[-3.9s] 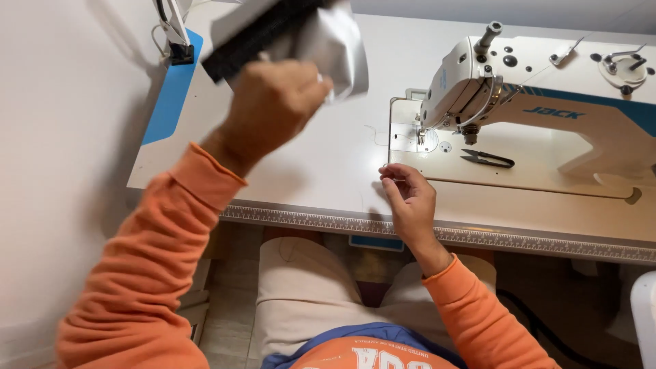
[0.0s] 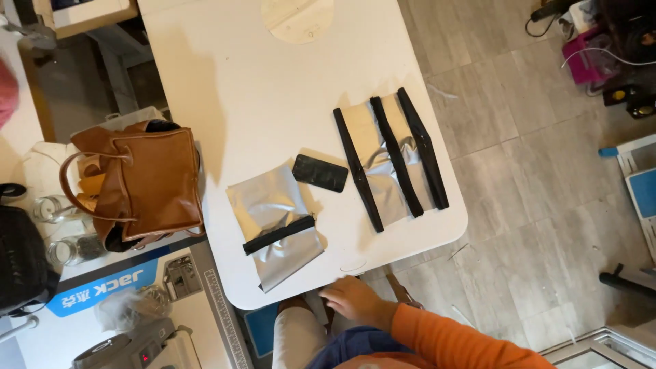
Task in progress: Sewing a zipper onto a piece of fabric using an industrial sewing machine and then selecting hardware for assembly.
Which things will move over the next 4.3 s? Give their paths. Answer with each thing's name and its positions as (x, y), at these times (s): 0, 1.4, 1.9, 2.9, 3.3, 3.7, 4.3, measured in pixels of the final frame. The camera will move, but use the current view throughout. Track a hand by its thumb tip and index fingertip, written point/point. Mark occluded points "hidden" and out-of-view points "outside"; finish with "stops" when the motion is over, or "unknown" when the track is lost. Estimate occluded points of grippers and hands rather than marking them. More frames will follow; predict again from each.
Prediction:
brown leather handbag: (141, 187) (141, 187) (142, 171) (202, 179) (215, 202) (232, 203) (190, 180)
left hand: (249, 365)/(251, 355) (171, 270)/(135, 270) (115, 159)/(63, 144) (175, 188)/(154, 161) (179, 212)/(171, 187) (187, 221)/(185, 204) (150, 213)/(111, 162)
right hand: (327, 304)/(321, 295) (322, 209)/(318, 197) (175, 171)/(194, 162) (227, 173)/(223, 173) (248, 189)/(246, 186) (251, 192)/(252, 186) (212, 179)/(220, 163)

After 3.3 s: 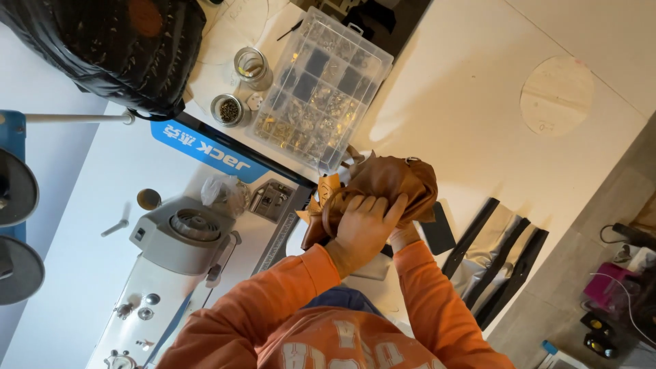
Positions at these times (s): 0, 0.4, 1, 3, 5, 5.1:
brown leather handbag: (377, 195) (416, 236) (445, 227) (218, 15) (262, 52) (262, 52)
clear plastic organizer box lid: (320, 92) (320, 92) (320, 92) (320, 92) (390, 132) (411, 137)
left hand: (383, 208)/(406, 193) (443, 275)/(452, 260) (440, 255)/(431, 168) (321, 50)/(318, 26) (447, 78)/(440, 67) (447, 120)/(446, 78)
right hand: (391, 195)/(385, 186) (407, 215)/(401, 201) (439, 220)/(435, 193) (401, 238)/(400, 230) (402, 288)/(402, 278) (401, 288)/(403, 278)

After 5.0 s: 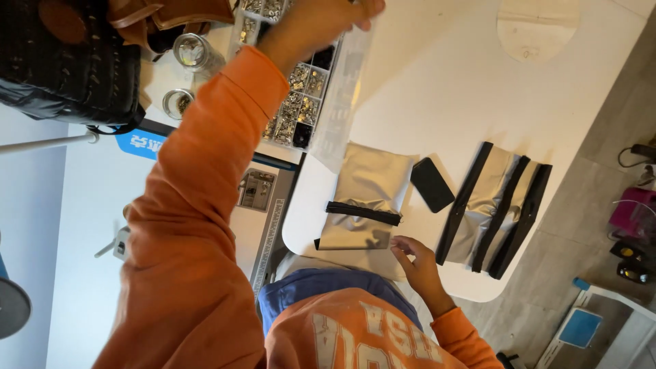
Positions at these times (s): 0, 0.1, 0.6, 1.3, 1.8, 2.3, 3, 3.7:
clear plastic organizer box lid: (343, 87) (365, 87) (375, 89) stops
left hand: (380, 7)/outside (390, 56)/(381, 9) (318, 180)/(324, 181) (274, 162)/(278, 156) (258, 148)/(265, 144) (258, 171)/(273, 160) (272, 159)/(280, 159) (287, 150)/(289, 147)
right hand: (393, 248)/(393, 239) (393, 249)/(394, 239) (387, 278)/(387, 279) (400, 267)/(402, 270) (393, 258)/(399, 263) (398, 255)/(397, 257) (395, 258)/(395, 253) (396, 257)/(394, 250)

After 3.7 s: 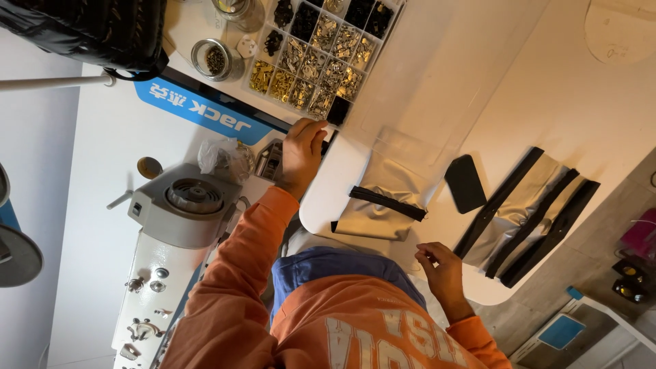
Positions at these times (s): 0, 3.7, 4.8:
left hand: (325, 127)/(328, 123) outside (482, 273)/(487, 274)
right hand: (417, 253)/(417, 246) (418, 252)/(410, 247) (492, 300)/(504, 284)

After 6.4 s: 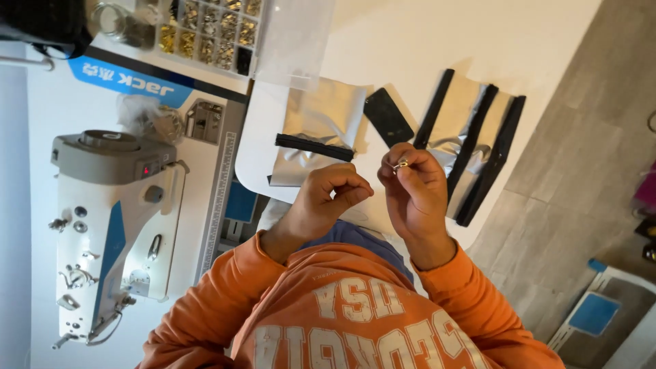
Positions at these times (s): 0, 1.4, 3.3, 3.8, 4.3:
small metal zipper slider: (401, 165) outside hidden hidden hidden
left hand: (369, 186)/(372, 194) (262, 122)/(264, 97) (266, 120)/(267, 96) (263, 116)/(263, 94) (262, 114)/(262, 92)
right hand: (400, 168)/(405, 166) outside unknown

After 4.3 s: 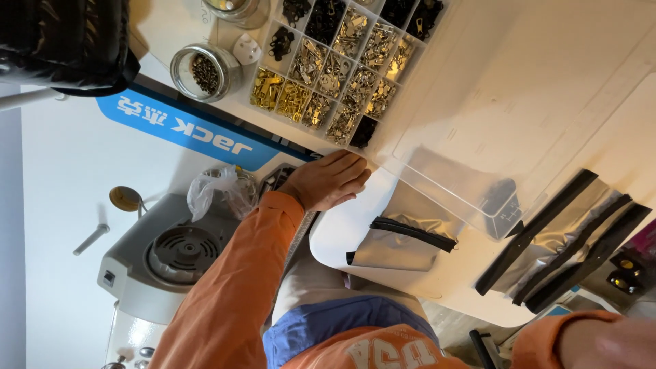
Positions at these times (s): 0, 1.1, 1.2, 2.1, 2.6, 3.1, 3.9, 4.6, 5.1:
left hand: (357, 192)/(367, 173) (362, 198)/(361, 181) (357, 196)/(350, 186) (359, 192)/(367, 172) stops
right hand: (562, 265)/(564, 225) (343, 135)/(344, 146) (335, 147)/(336, 158) outside outside outside (406, 97)/(401, 96) (393, 121)/(381, 93) (389, 122)/(384, 92)

